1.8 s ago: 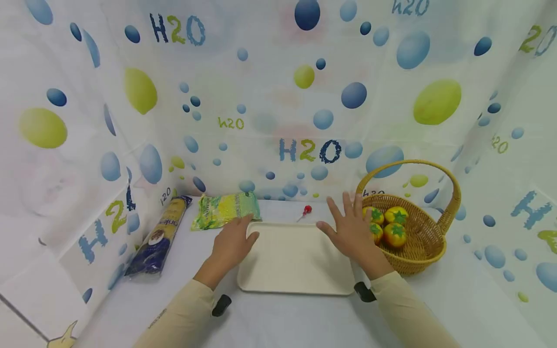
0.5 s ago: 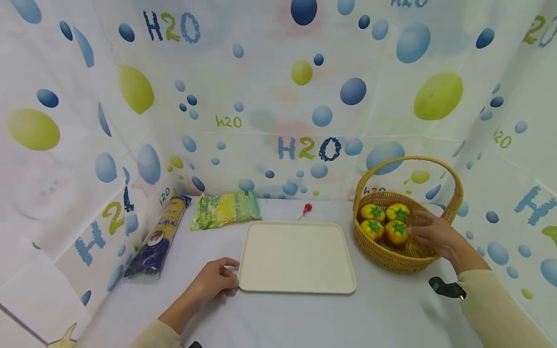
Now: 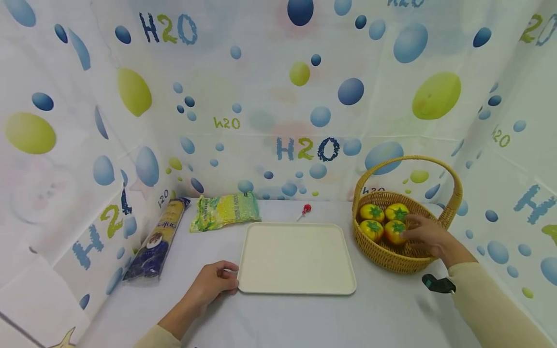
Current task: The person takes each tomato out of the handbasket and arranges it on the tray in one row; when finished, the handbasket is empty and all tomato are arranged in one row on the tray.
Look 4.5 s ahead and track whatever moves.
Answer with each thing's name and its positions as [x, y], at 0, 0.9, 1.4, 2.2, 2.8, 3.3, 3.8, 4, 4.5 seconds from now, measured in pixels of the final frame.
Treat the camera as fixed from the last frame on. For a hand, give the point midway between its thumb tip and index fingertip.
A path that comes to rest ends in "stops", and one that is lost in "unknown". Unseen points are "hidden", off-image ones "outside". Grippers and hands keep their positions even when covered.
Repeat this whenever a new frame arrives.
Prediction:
yellow-red tomato: [395, 232] [396, 232] [399, 222] [360, 215] [316, 209] [291, 217] [277, 222] [271, 228] [259, 241]
right hand: [396, 226] [393, 229] [395, 218] [355, 210] [312, 205] [285, 211] [272, 217] [266, 223] [253, 236]

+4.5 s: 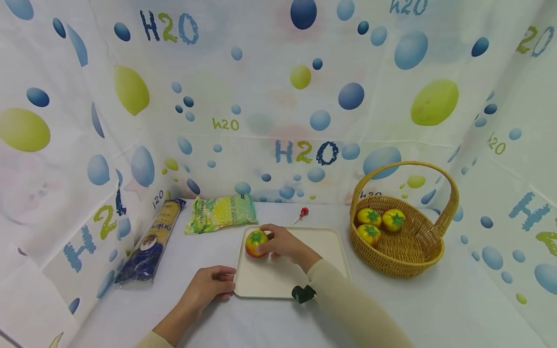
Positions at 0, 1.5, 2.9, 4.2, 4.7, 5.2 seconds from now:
yellow-red tomato: [257, 244] [250, 253] stops
right hand: [250, 239] [243, 249] [247, 248] [376, 214] [389, 208] [398, 210]

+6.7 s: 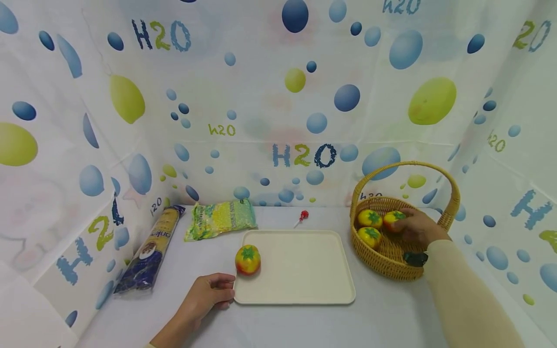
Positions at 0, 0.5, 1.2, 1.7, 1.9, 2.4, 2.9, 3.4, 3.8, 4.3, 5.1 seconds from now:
yellow-red tomato: [394, 221] [400, 213] [395, 206] [391, 209] [389, 210] [366, 212] [342, 214] [323, 218] [311, 220] [288, 236] [275, 254]
right hand: [388, 219] [393, 209] [391, 201] [385, 201] [383, 203] [361, 205] [337, 209] [317, 213] [305, 215] [282, 231] [268, 252]

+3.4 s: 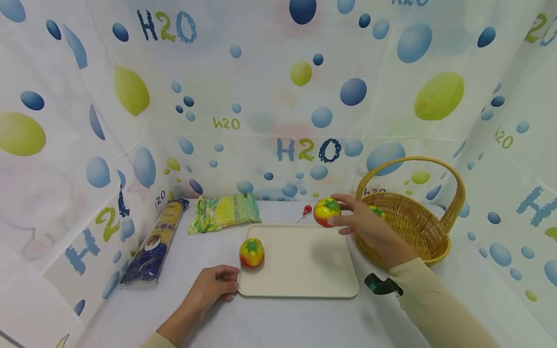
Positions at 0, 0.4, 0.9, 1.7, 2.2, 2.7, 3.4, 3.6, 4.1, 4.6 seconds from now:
yellow-red tomato: [327, 213] [315, 215] [293, 230] [279, 249] stops
right hand: [321, 208] [309, 210] [286, 225] [272, 246] [271, 248] [272, 248] [274, 248] [278, 246] [308, 225] [366, 198]

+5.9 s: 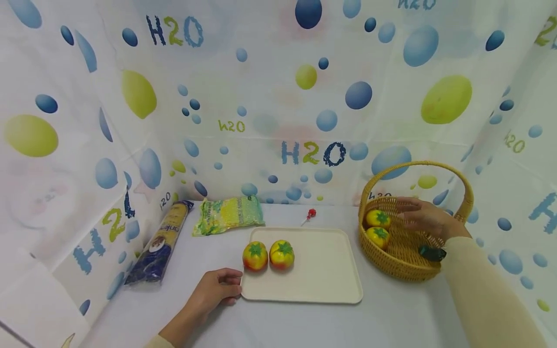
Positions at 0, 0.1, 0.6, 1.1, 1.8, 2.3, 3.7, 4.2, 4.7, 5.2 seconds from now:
yellow-red tomato: [378, 219] [378, 219] [378, 219] [377, 220] [380, 217] [389, 211] [361, 228] [335, 240] [322, 244] [311, 249]
right hand: [391, 207] [391, 209] [380, 214] [375, 218] [378, 215] [388, 207] [359, 224] [333, 236] [320, 240] [308, 244]

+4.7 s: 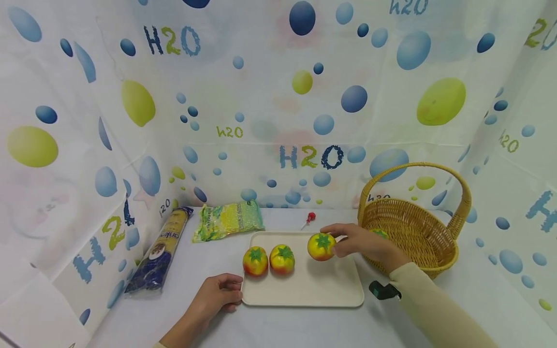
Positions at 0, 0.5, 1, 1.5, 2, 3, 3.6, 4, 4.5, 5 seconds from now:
yellow-red tomato: [321, 246] [311, 252] [308, 256] stops
right hand: [319, 243] [308, 247] [305, 250] [304, 251] [304, 251] [317, 243] [360, 222] [376, 206] [384, 206] [380, 216]

